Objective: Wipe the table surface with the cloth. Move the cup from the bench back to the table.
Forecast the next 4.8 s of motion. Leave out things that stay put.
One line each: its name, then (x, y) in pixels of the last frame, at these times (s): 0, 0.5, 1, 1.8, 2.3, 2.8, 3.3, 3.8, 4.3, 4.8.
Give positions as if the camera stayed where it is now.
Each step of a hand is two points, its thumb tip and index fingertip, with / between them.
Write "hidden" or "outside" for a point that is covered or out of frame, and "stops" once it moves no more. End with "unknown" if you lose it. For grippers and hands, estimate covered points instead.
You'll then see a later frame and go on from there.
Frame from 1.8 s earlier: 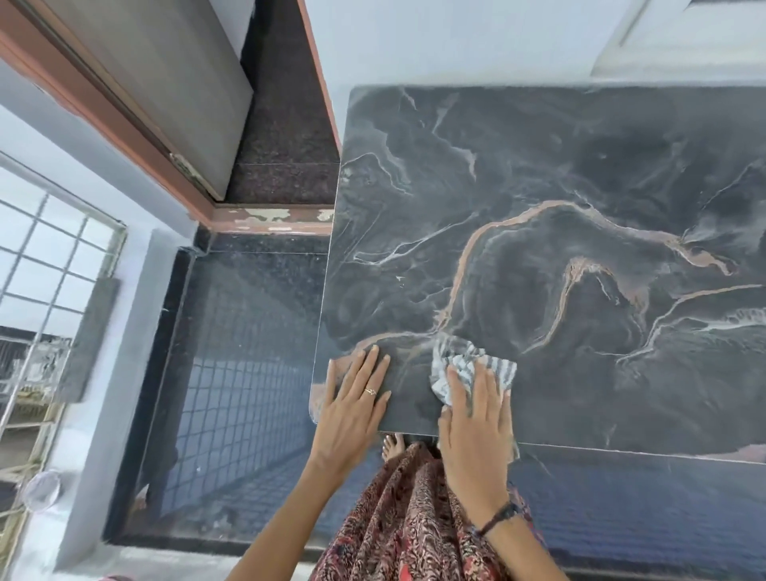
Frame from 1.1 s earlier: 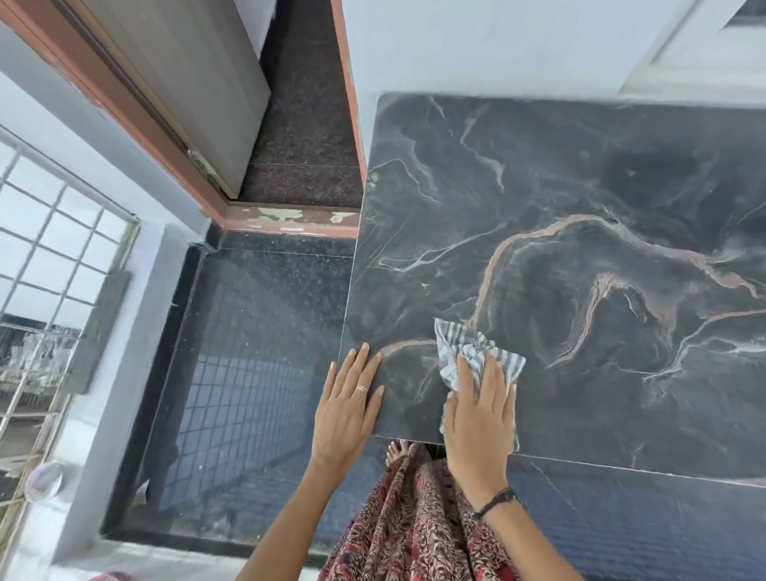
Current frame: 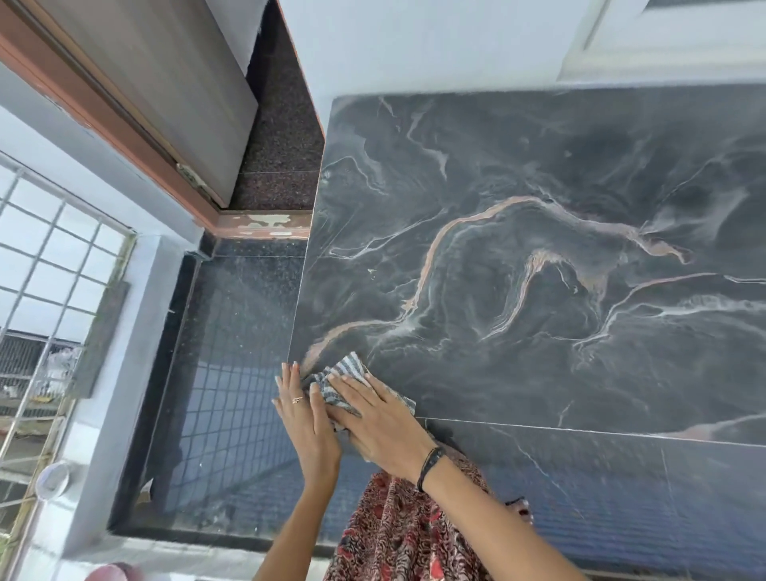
grey and white striped cloth: (351, 383) (627, 408) outside outside outside outside outside stops
left hand: (313, 386)/(295, 362) (668, 452)/(645, 401) outside outside outside outside outside outside outside outside
right hand: (350, 433)/(328, 402) (635, 449)/(608, 406) outside outside unknown

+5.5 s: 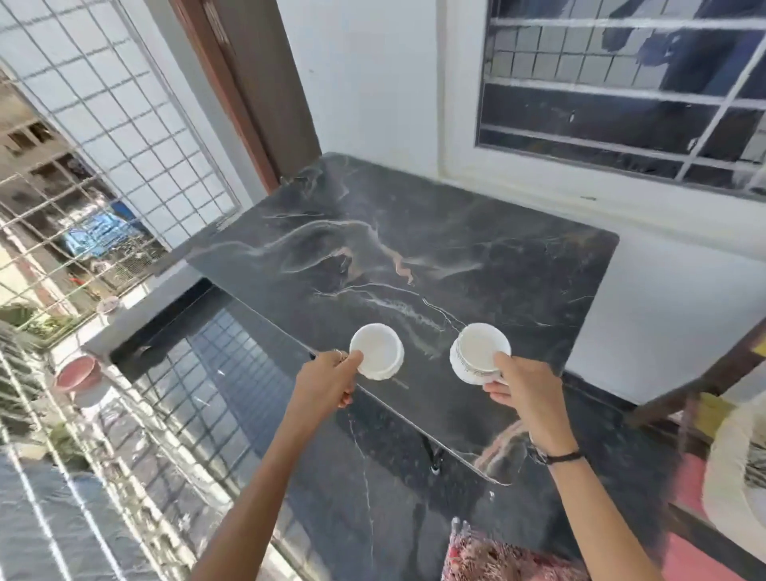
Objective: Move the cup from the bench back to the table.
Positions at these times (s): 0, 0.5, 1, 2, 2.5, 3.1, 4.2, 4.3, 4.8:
white ceramic cup: (377, 351) (358, 262) (339, 243) (334, 234) stops
white ceramic cup: (480, 352) (439, 268) (408, 261) (402, 258) stops
left hand: (360, 352)/(354, 378) (342, 257)/(337, 271) (328, 236)/(317, 242) (314, 224)/(321, 225) (329, 246)/(339, 223) (329, 236)/(342, 219) (314, 239)/(318, 208) (325, 250)/(335, 222) (390, 362)/(419, 332)
right hand: (495, 359)/(484, 370) (448, 271)/(442, 280) (414, 261)/(412, 270) (413, 257)/(411, 260) (378, 263)/(406, 249) (383, 265)/(405, 251) (370, 274)/(417, 264) (367, 276)/(414, 267) (420, 356)/(456, 337)

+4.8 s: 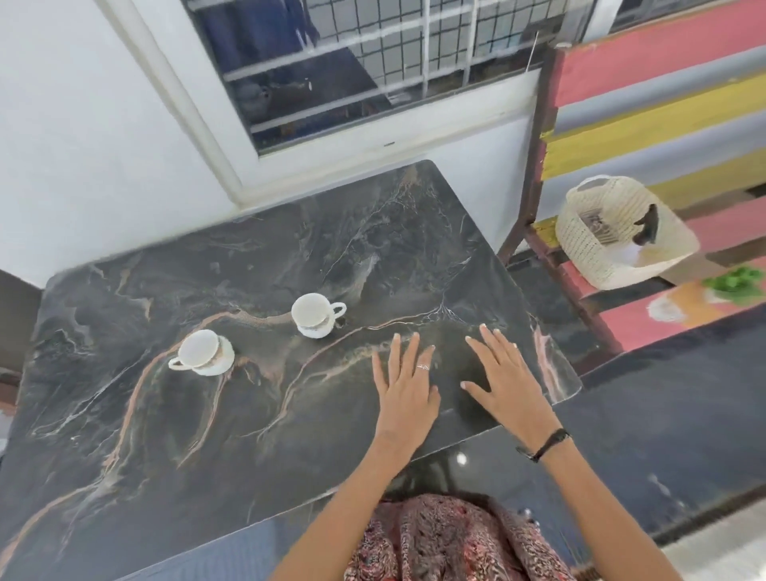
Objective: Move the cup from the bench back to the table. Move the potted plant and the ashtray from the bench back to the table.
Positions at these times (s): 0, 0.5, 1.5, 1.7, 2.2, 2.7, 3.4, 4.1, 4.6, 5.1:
small green potted plant: (735, 285) (735, 285) (735, 285) (735, 285) (744, 285) (740, 274) outside (493, 232) (397, 203) (378, 197)
clear glass ashtray: hidden (683, 238) (683, 238) (683, 238) (676, 240) (700, 236) (745, 211) (487, 203) (407, 194) (395, 195)
left hand: (433, 408)/(431, 357) (631, 379)/(628, 329) (749, 306)/(727, 277) (737, 295)/(706, 270) (724, 300)/(703, 279) (744, 295)/(710, 277) outside/(734, 253) (501, 264)/(459, 253) (401, 241)/(381, 214) (389, 222)/(362, 214)
right hand: (460, 374)/(468, 328) (629, 379)/(635, 329) outside (733, 232)/(731, 229) (684, 241)/(687, 236) (715, 237)/(709, 233) (755, 214)/(748, 207) (495, 201)/(505, 191) (425, 192)/(421, 186) (416, 193)/(412, 189)

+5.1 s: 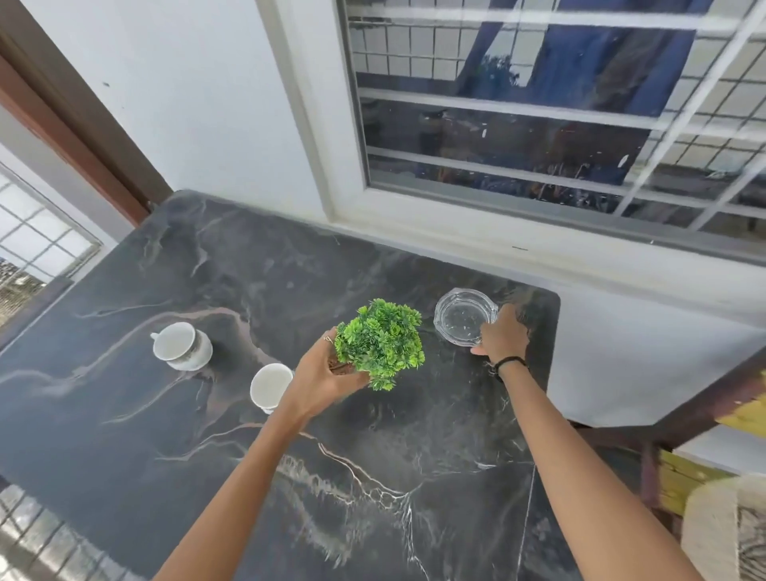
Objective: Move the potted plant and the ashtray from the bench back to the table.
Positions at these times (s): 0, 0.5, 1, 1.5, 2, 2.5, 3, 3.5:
small green potted plant: (379, 344) (358, 347) (306, 332) (157, 354) (23, 321) (134, 219) (167, 206) (164, 208)
clear glass ashtray: (466, 316) (464, 319) (437, 319) (419, 336) (419, 336) hidden hidden hidden
left hand: (378, 377)/(370, 337) (355, 382)/(349, 338) (305, 357)/(302, 316) (181, 387)/(186, 339) (68, 354)/(74, 312) (138, 287)/(129, 261) (131, 277)/(130, 256) (137, 278)/(134, 259)
right hand: (496, 329)/(499, 319) (490, 328)/(496, 322) (443, 321)/(469, 306) (165, 413)/(199, 340) (48, 363)/(79, 305) (148, 251)/(160, 226) (170, 229)/(189, 213) (165, 230)/(189, 213)

